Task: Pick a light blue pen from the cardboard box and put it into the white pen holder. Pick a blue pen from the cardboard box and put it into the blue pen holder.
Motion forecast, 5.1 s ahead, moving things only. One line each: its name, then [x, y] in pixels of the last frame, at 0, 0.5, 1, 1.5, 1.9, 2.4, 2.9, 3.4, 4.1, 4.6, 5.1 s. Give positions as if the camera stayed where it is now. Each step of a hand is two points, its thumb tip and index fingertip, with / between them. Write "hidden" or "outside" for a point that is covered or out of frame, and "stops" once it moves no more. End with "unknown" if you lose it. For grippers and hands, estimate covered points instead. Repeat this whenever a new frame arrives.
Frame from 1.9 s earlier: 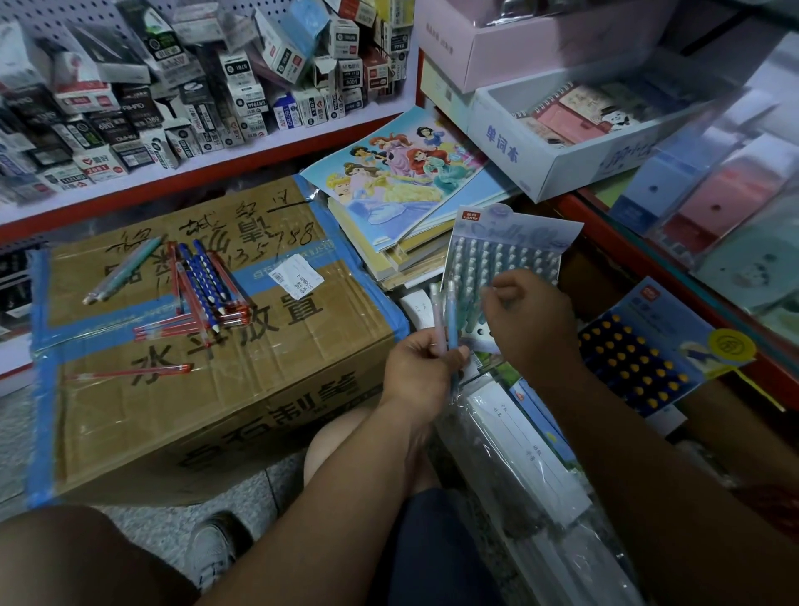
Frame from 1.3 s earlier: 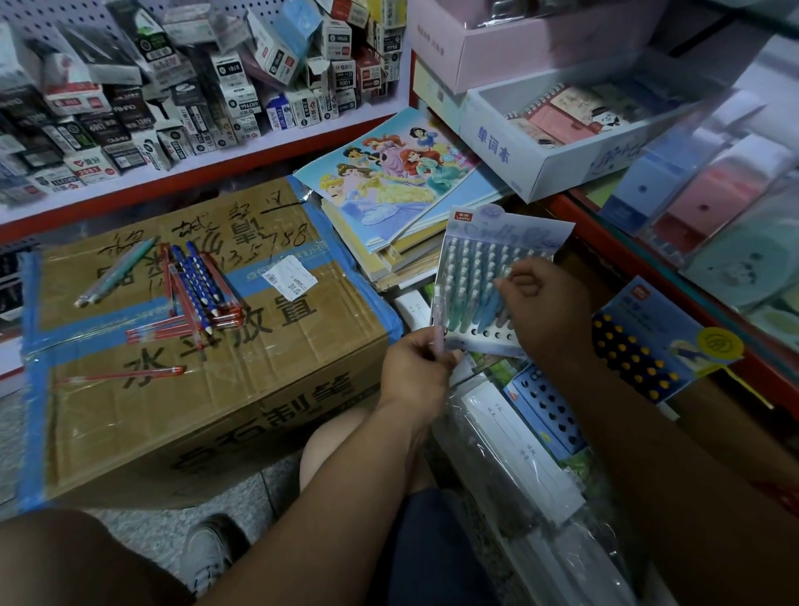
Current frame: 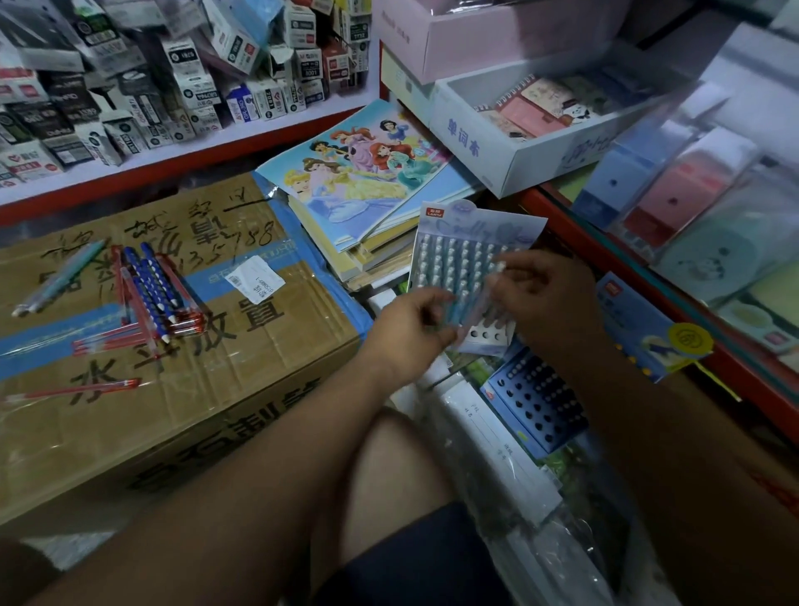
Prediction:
blue spotted pen: [147, 304] [147, 304] [147, 304] [147, 304] [147, 304] [147, 304] [147, 304] [147, 304] [99, 330] [115, 327] [112, 338]
blue spotted pen: [150, 282] [150, 282] [150, 282] [150, 282] [150, 282] [150, 282] [150, 282] [150, 282] [150, 282] [93, 288] [84, 331]
left hand: [457, 331]/[453, 307] [437, 339]/[417, 294] [421, 336]/[412, 303] [423, 336]/[411, 306] [412, 324]/[397, 303] [81, 335]/[85, 343] [46, 369]/[50, 379] [73, 336]/[89, 349] [62, 321]/[66, 327] [80, 323]/[96, 326] [80, 335]/[95, 333]
right hand: [493, 274]/[495, 265] [489, 283]/[487, 280] [490, 286]/[492, 281] [479, 297]/[480, 300] [460, 294]/[466, 292] [189, 327]/[188, 328] [143, 339]/[166, 332] [143, 326]/[147, 318] [143, 316]/[155, 300] [122, 318]/[119, 307] [164, 293]/[155, 291]

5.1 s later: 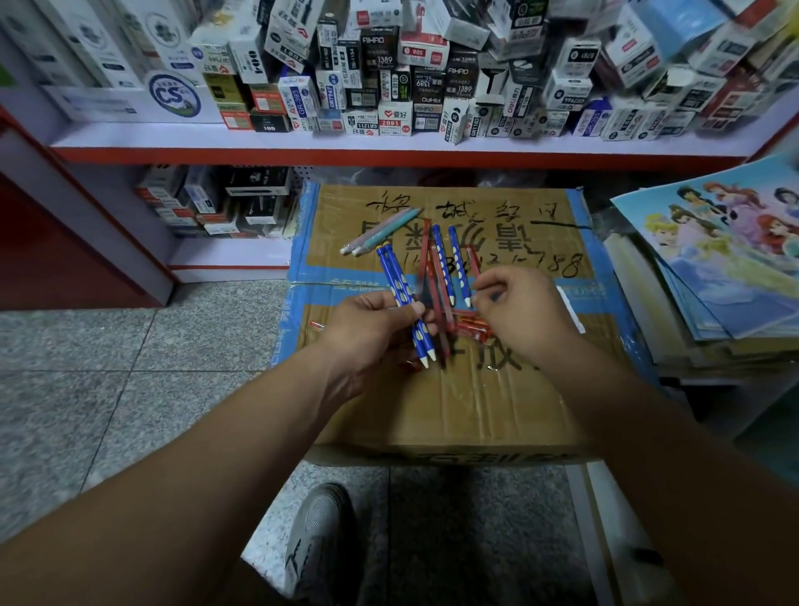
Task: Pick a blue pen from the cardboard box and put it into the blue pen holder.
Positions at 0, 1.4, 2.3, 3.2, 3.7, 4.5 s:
blue spotted pen: [402, 307] [386, 295] [430, 286] outside outside outside
blue spotted pen: [411, 302] [392, 286] [440, 279] outside outside outside
blue spotted pen: [461, 266] [403, 287] [447, 279] outside outside outside
blue spotted pen: [444, 265] [442, 261] [496, 248] outside outside outside
left hand: [419, 311]/[428, 313] [405, 294]/[413, 295] [456, 285]/[458, 288] outside outside outside
right hand: [480, 293]/[472, 288] [450, 274]/[453, 276] [490, 282]/[491, 276] outside outside outside

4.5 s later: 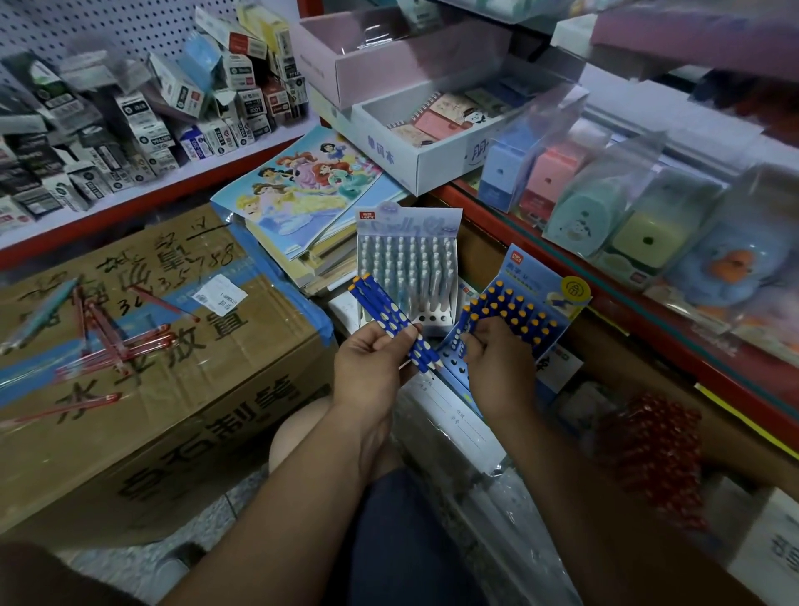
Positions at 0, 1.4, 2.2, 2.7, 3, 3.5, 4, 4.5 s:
blue spotted pen: [386, 327] [452, 364] [428, 350] [427, 350] [438, 355] [457, 363] [433, 350] [433, 351]
blue spotted pen: [393, 322] [459, 362] [437, 346] [436, 346] [447, 352] [478, 349] [492, 344] [485, 345]
blue spotted pen: [401, 319] [470, 359] [486, 340] [472, 338] hidden hidden hidden hidden
left hand: [415, 329]/[405, 335] [470, 383]/[474, 376] [448, 362]/[451, 365] [446, 362]/[445, 362] [456, 372]/[458, 367] [467, 385]/[471, 382] [446, 366]/[437, 375] [447, 364]/[449, 364]
right hand: [467, 330]/[471, 338] [479, 326]/[478, 317] [497, 321]/[500, 318] [482, 327]/[485, 318] [483, 311]/[481, 303] [485, 315]/[485, 309] [503, 320]/[504, 315] [492, 329]/[493, 314]

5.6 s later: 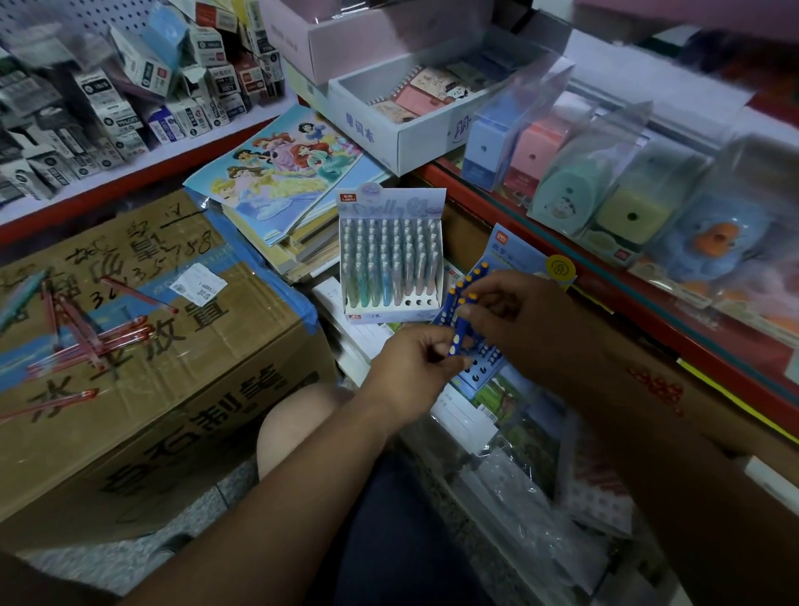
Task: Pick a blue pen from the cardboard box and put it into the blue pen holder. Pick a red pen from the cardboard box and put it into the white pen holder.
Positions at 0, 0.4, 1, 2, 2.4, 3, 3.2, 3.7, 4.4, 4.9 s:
blue spotted pen: [459, 330] [501, 334] [489, 341] hidden hidden hidden hidden hidden hidden hidden
red pen: [37, 407] [37, 407] [37, 407] [37, 407] [37, 407] [34, 411] [20, 392] outside outside outside
red pen: hidden hidden hidden [66, 329] [66, 329] [66, 329] [66, 329] [73, 336] [4, 353] [2, 379]
left hand: [466, 360]/[441, 372] [453, 366]/[433, 321] [441, 362]/[448, 321] [152, 320]/[154, 317] [17, 426]/[14, 417] outside outside/[15, 398] outside [7, 388]/[8, 386] outside/[9, 377]
right hand: [460, 308]/[463, 298] [516, 311]/[518, 305] [489, 333]/[498, 329] [227, 324]/[234, 323] [119, 380]/[117, 375] [74, 398]/[72, 392] [40, 379]/[39, 372] [76, 364]/[92, 352] [38, 387]/[30, 379] [64, 344]/[77, 334]

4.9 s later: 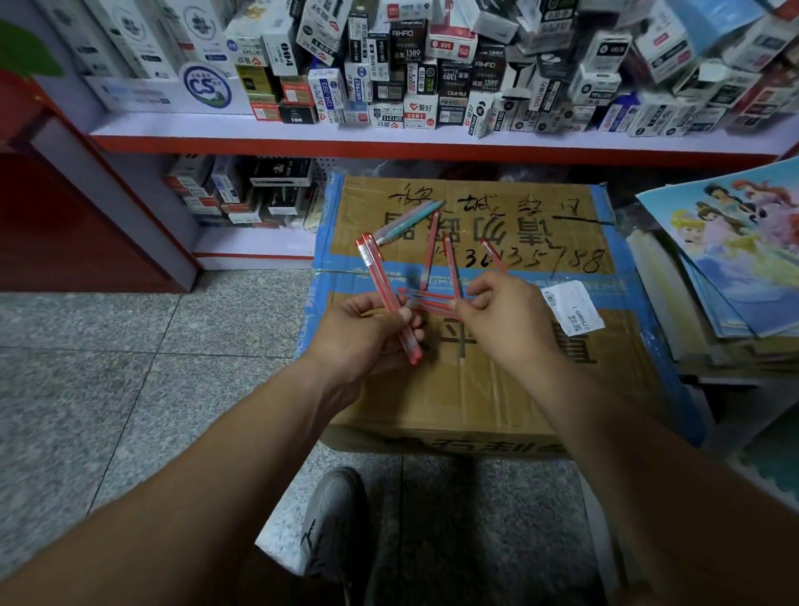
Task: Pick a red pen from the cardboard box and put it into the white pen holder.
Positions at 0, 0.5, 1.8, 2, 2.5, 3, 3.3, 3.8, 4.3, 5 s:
red pen: [388, 301] [399, 295] [410, 293] [388, 292] [331, 286] [335, 278] [377, 275] outside hidden outside
red pen: [393, 296] [404, 292] [410, 292] [392, 291] [347, 285] [358, 280] [393, 273] [761, 356] outside outside
red pen: [454, 282] [446, 265] [417, 290] [398, 289] [355, 283] [365, 277] [399, 270] [772, 357] outside outside
red pen: [493, 254] [493, 254] [422, 287] [404, 287] [363, 282] [375, 278] [409, 271] [753, 347] outside outside
red pen: [429, 250] [429, 250] [429, 250] [429, 250] [426, 248] [437, 244] [469, 241] outside hidden outside
left hand: [409, 314]/[414, 308] [417, 308]/[422, 306] [432, 309]/[436, 303] [418, 309]/[426, 301] [369, 308]/[371, 296] [374, 301]/[377, 290] [414, 296]/[415, 288] outside outside outside
right hand: [453, 299]/[466, 296] [462, 300]/[464, 292] [432, 316]/[433, 312] [414, 320]/[414, 313] [410, 245]/[421, 254] [427, 257]/[431, 266] [462, 269]/[466, 258] outside unknown

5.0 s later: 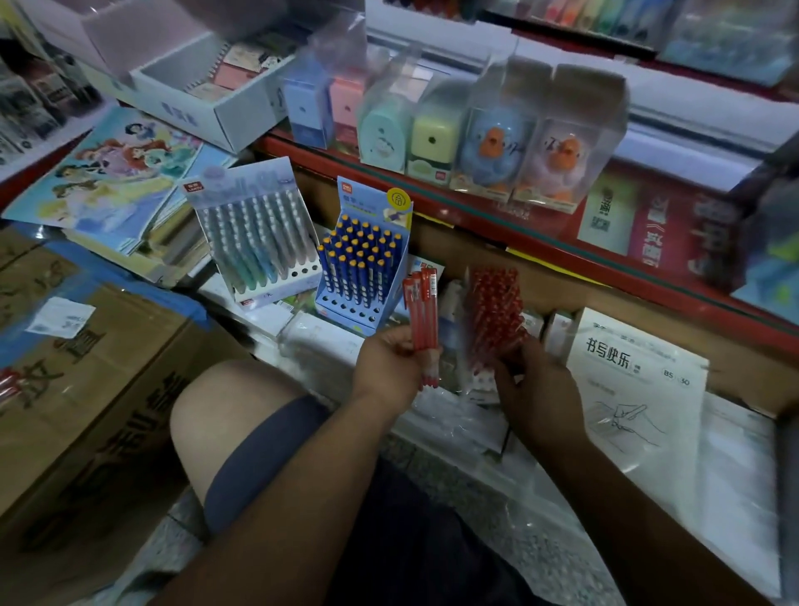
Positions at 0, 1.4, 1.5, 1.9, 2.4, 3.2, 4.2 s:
red pen: [415, 331] [463, 353] [468, 356] [432, 342] [437, 341] [445, 350] [444, 348]
red pen: [421, 327] [470, 352] [475, 355] [439, 340] [444, 339] [452, 345] [451, 343]
red pen: [427, 326] [476, 350] [481, 352] [445, 337] [450, 334] [459, 338] [508, 352]
red pen: [433, 326] [488, 337] [494, 340] [514, 352] [504, 356] hidden hidden
left hand: [436, 359]/[442, 347] [475, 383]/[481, 372] [479, 388]/[488, 379] [456, 368]/[455, 356] [457, 367]/[459, 356] [464, 377]/[470, 364] [458, 372]/[463, 361]
right hand: [496, 362]/[503, 357] [505, 314]/[504, 304] [502, 316]/[499, 304] [527, 340]/[530, 334] [514, 350]/[517, 341] [504, 345]/[502, 345] [524, 350]/[521, 338]

